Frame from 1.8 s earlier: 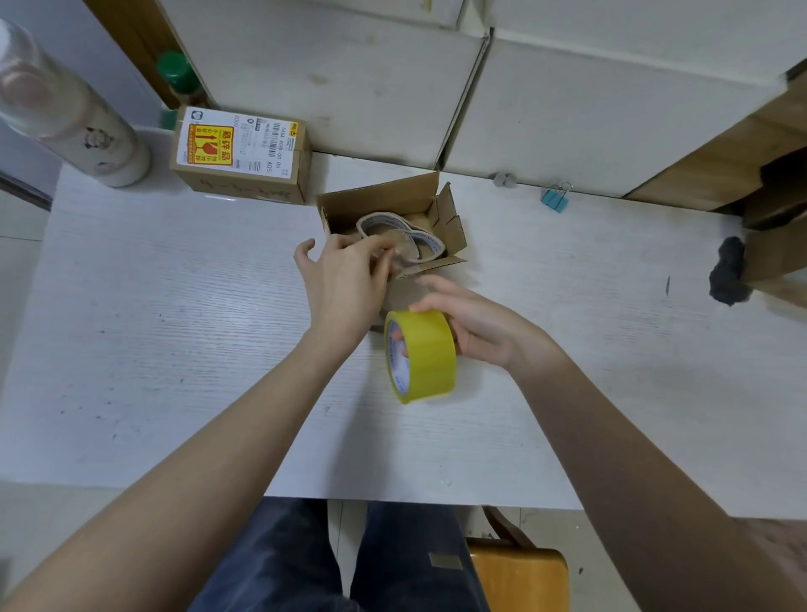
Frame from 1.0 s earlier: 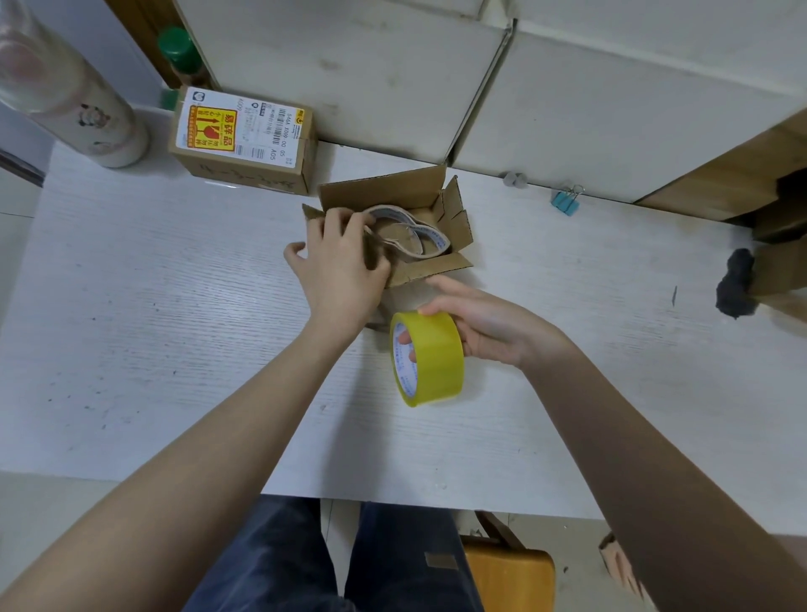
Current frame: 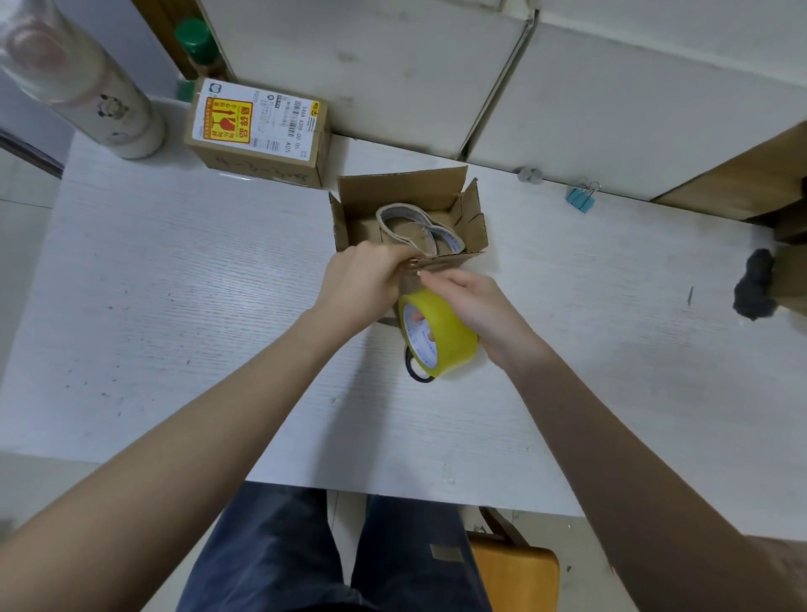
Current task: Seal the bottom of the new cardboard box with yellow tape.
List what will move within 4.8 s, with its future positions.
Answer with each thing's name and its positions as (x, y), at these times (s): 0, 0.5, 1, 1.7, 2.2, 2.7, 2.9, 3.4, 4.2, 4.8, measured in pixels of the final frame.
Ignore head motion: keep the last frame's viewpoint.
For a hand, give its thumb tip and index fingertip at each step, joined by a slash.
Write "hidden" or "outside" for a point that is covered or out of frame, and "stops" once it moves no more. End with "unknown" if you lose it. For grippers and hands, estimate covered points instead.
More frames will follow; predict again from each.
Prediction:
yellow tape roll: (436, 332) (431, 325) (420, 311) (428, 317) (428, 330) (426, 298) (419, 287) (419, 284) (345, 276) (353, 295)
small brown cardboard box with flaps: (409, 225) (406, 228) (407, 226) (409, 232) (406, 225) (425, 200) (425, 188) (423, 194) (406, 196) (398, 207)
black-handled scissors: (414, 348) (414, 348) (414, 348) (414, 348) (414, 348) (414, 348) (414, 348) (414, 348) (469, 330) (429, 295)
left hand: (403, 258)/(424, 247) (417, 256)/(429, 256) (418, 236)/(417, 240) (423, 261)/(392, 268) (424, 255)/(395, 254) (439, 193)/(425, 201) (434, 189)/(421, 190) (423, 246)/(413, 226) (370, 231)/(389, 209) (366, 254)/(385, 216)
right hand: (419, 271)/(414, 282) (415, 259)/(414, 284) (406, 290)/(408, 299) (411, 276)/(408, 294) (407, 278)/(406, 309) (422, 271)/(411, 285) (419, 253)/(403, 270) (447, 315)/(444, 312) (459, 344)/(473, 350) (417, 287)/(447, 320)

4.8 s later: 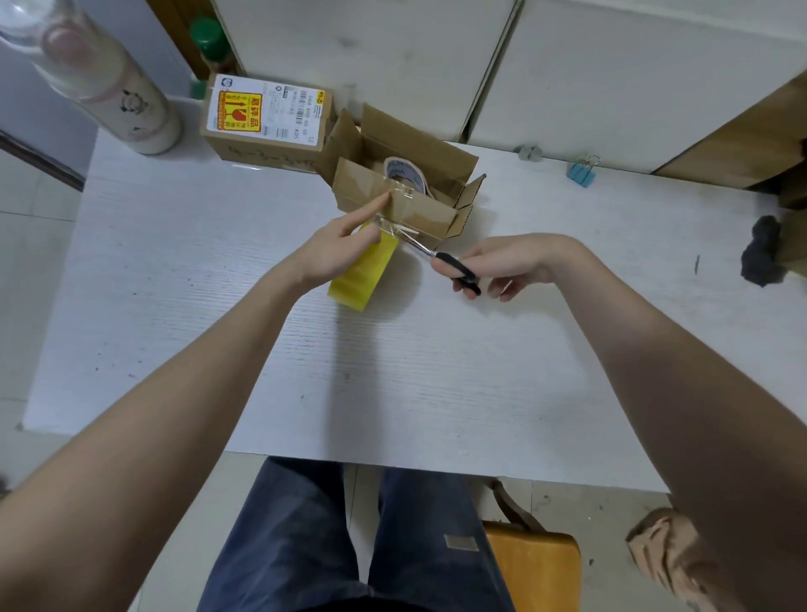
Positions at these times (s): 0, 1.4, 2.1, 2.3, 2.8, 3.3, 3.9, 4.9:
yellow tape roll: (363, 270) (357, 272) (347, 269) (345, 266) (341, 257) (335, 259) (328, 250) outside
small brown cardboard box with flaps: (403, 183) (406, 181) (400, 174) (404, 171) (409, 166) (409, 184) (429, 187) (440, 192)
black-handled scissors: (436, 256) (448, 288) stops
left hand: (374, 229)/(391, 193) (371, 228)/(392, 195) (374, 224)/(391, 229) (375, 220)/(390, 231) (377, 218)/(393, 215) (371, 217)/(371, 210) (351, 216)/(358, 170) unknown
right hand: (425, 256)/(454, 290) (454, 320)/(470, 302) (376, 219)/(402, 191) (382, 214)/(393, 204) (398, 211)/(401, 206) (377, 183)/(389, 208) (406, 242)/(417, 250) outside

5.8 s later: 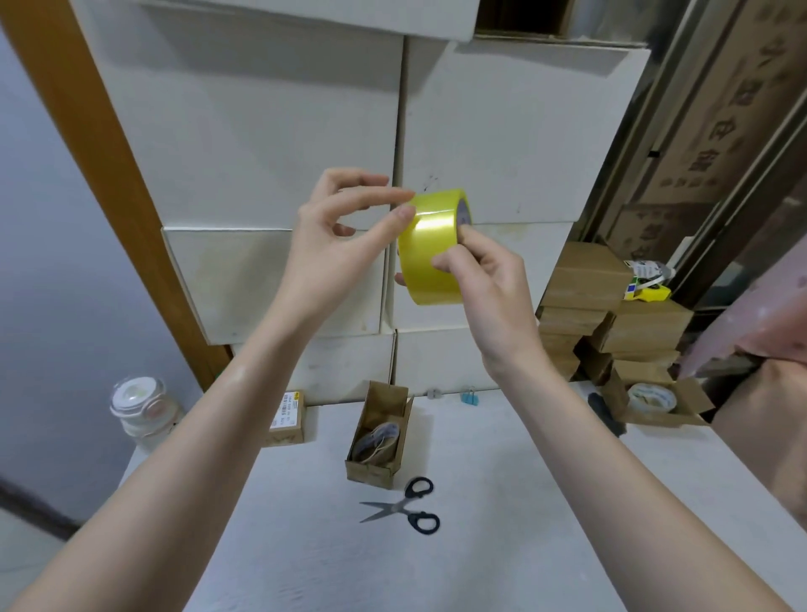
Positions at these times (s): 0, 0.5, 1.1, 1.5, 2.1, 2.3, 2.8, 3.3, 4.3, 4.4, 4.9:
yellow tape roll: (432, 246) (429, 247) (418, 298) (411, 380) (375, 497) (369, 520) (364, 515) (363, 531) (347, 536) (347, 532) (354, 518)
left hand: (413, 202)/(415, 191) (406, 196)/(415, 201) (413, 248)/(405, 249) (406, 300)/(372, 270) (375, 418)/(353, 375) (372, 438)/(358, 396) (370, 439)/(363, 395) (369, 456)/(367, 415) (361, 455)/(369, 448) (343, 452)/(369, 455) (340, 473)/(372, 463)
right hand: (436, 251)/(430, 265) (428, 225)/(421, 232) (399, 287)/(403, 269) (403, 338)/(406, 367) (368, 460)/(359, 476) (366, 481)/(355, 498) (363, 469)/(389, 468) (361, 486)/(385, 471) (349, 501)/(353, 491) (351, 499)/(351, 490) (354, 485)/(357, 473)

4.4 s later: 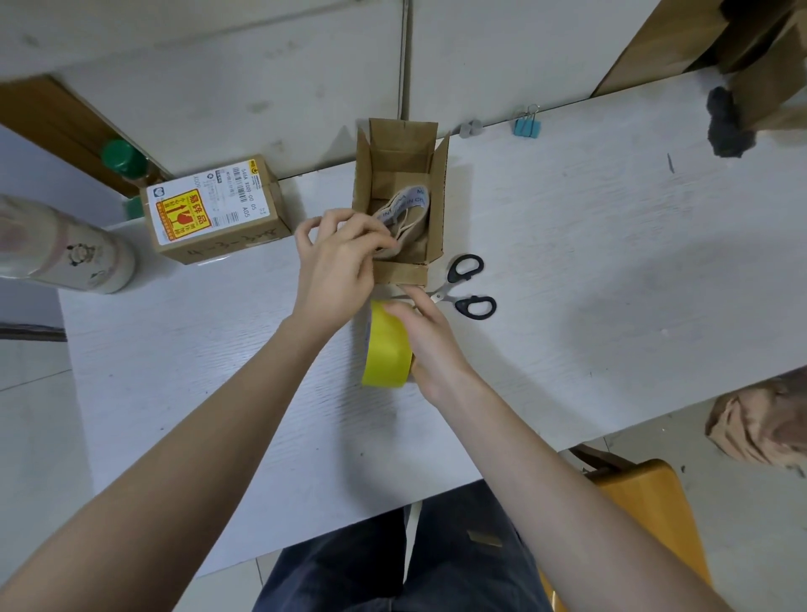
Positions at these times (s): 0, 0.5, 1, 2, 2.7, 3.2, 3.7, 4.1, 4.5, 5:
yellow tape roll: (387, 344) (394, 330) (394, 310) (399, 300) (407, 305) (402, 305) (398, 303) (399, 300) (405, 330) (398, 326)
small brown cardboard box with flaps: (400, 206) (398, 199) (396, 196) (402, 191) (395, 192) (395, 192) (391, 192) (389, 190) (382, 188) (390, 190)
left hand: (356, 247)/(394, 244) (358, 274)/(401, 253) (380, 250)/(392, 247) (402, 224)/(409, 224) (397, 217)/(390, 231) (402, 237)/(387, 244) (408, 242)/(388, 240) (401, 219)/(389, 242) (396, 214)/(395, 229) (367, 246)/(373, 228)
right hand: (383, 307)/(379, 293) (383, 289)/(384, 273) (392, 253)/(390, 259) (377, 288)/(383, 280) (381, 267)/(381, 278) (386, 255)/(378, 272) (388, 278)/(379, 291) (387, 267)/(375, 286) (387, 285)/(387, 302) (391, 264)/(410, 294)

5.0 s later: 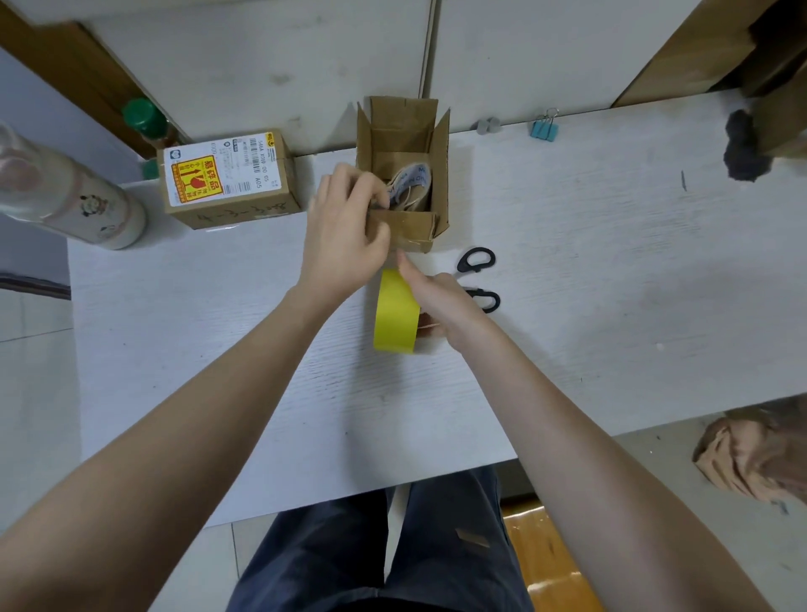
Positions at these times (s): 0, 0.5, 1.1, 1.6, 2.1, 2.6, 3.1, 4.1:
yellow tape roll: (396, 310) (398, 302) (375, 307) (322, 315) (322, 313) (323, 318) (319, 322) (346, 289)
small brown cardboard box with flaps: (402, 174) (391, 187) (391, 187) (391, 187) (391, 187) (391, 187) (391, 187) (392, 180)
black-handled scissors: (468, 278) (453, 280) (469, 299) (412, 309) (395, 291) (398, 300) (415, 312) (413, 312)
left hand: (373, 226)/(380, 209) (385, 249)/(396, 238) (385, 252)/(396, 239) (336, 264)/(356, 245) (335, 263)/(355, 244) (338, 265)/(354, 240) (337, 267)/(345, 242) (346, 228)/(349, 221)
right hand: (395, 248)/(411, 281) (475, 295)/(467, 265) (484, 322)/(484, 311) (404, 311)/(429, 339) (387, 295)/(412, 319) (388, 309)/(418, 317) (451, 306)/(441, 307) (367, 237)/(380, 241)

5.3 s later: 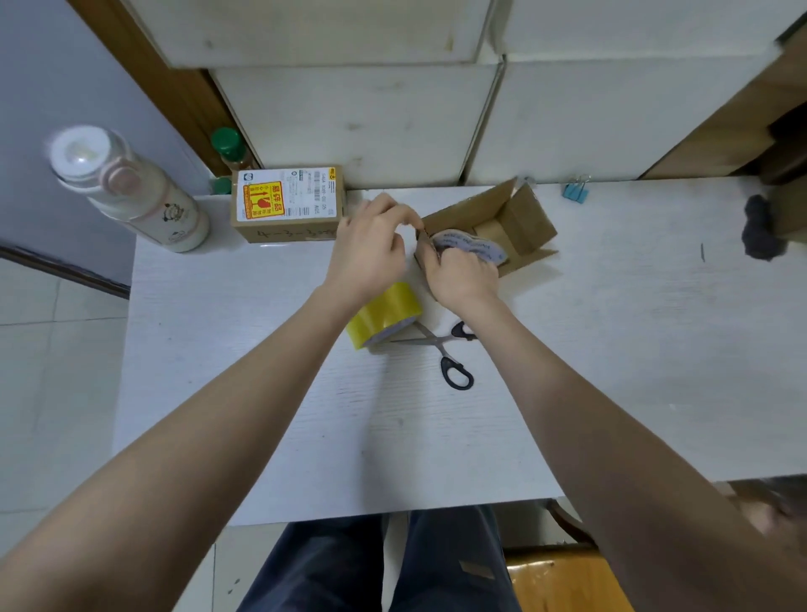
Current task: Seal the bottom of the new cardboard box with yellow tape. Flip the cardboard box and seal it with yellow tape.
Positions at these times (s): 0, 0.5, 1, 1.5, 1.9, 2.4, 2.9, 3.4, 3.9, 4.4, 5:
yellow tape roll: (385, 315) (385, 315) (385, 315) (385, 315) (385, 315) (385, 315) (385, 315) (385, 315) (369, 308) (448, 93) hidden
left hand: (382, 237)/(417, 222) (468, 245)/(450, 208) (493, 280)/(463, 214) (471, 251)/(452, 200) (451, 244)/(438, 217) (446, 247)/(445, 207) (466, 268)/(445, 225) (440, 262)/(429, 228) (402, 286)/(371, 230) (457, 141)/outside unknown
right hand: (426, 241)/(435, 276) (539, 218)/(516, 194) (500, 233)/(487, 205) (503, 259)/(486, 215) (529, 230)/(505, 195) (542, 237)/(510, 200) (495, 268)/(491, 220) (491, 245)/(487, 217) (447, 276)/(437, 295) (427, 88)/(411, 27) unknown

